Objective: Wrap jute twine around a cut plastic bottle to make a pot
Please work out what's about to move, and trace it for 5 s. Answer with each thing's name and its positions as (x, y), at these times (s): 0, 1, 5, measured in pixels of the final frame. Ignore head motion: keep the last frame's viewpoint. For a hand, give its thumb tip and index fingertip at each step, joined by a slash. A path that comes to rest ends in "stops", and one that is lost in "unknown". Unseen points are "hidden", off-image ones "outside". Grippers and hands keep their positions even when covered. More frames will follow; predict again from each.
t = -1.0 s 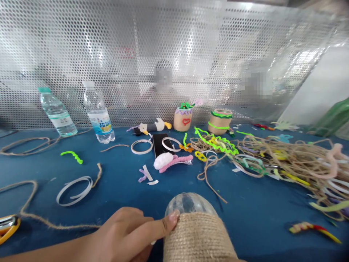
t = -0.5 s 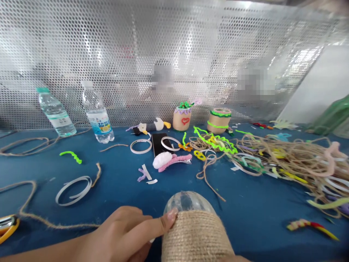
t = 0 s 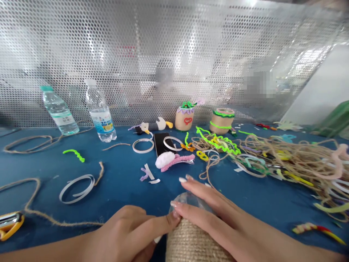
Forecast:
twine-wrapped cut plastic bottle: (195, 233) (193, 243) (212, 249)
working strand of jute twine: (55, 222) (48, 227) (73, 220)
left hand: (159, 240)/(181, 217) (145, 249)/(174, 218) (153, 235)/(174, 218)
right hand: outside/(177, 206) outside/(178, 215) unknown

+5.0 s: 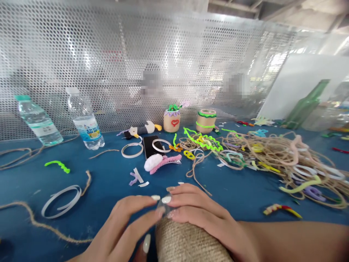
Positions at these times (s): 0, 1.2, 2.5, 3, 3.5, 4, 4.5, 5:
twine-wrapped cut plastic bottle: (187, 237) (216, 242) (226, 243) (226, 244) (226, 244) (231, 254) (229, 256) (214, 249)
working strand of jute twine: (55, 231) (77, 243) (143, 210) (131, 215) (118, 220) (109, 239) (84, 225) (88, 219)
neon green pipe cleaner: (58, 164) (58, 164) (58, 164) (58, 164) (58, 164) (42, 173) (59, 166) (59, 166)
left hand: (138, 235)/(157, 216) (162, 225)/(202, 204) (69, 206)/(104, 193) unknown
right hand: outside/(172, 221) outside/(196, 197) (228, 230)/(191, 200) unknown

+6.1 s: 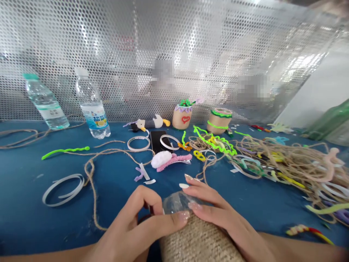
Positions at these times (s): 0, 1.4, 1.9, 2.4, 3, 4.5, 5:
twine-wrapped cut plastic bottle: (195, 233) outside (197, 247) (197, 253) (201, 259) (190, 248) (193, 240)
white and pink plush hair clip: (170, 160) (155, 144) (169, 183) stops
left hand: (164, 225)/(190, 221) (142, 230)/(192, 230) (169, 214)/(168, 222) (164, 229)/(188, 222) (157, 229)/(191, 227) (178, 219)/(153, 224) (179, 219)/(158, 221)
right hand: (208, 261)/(187, 208) (158, 137)/(162, 136) (156, 159)/(161, 138) (158, 155)/(160, 142) (161, 154)/(164, 138) (157, 139)/(161, 132) (166, 142)/(166, 136)

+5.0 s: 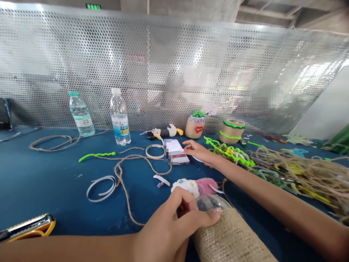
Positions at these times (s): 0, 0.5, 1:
twine-wrapped cut plastic bottle: (229, 233) (223, 220) (219, 214)
right hand: (183, 150)/(182, 144) (184, 136)/(183, 137) (182, 140)/(180, 141)

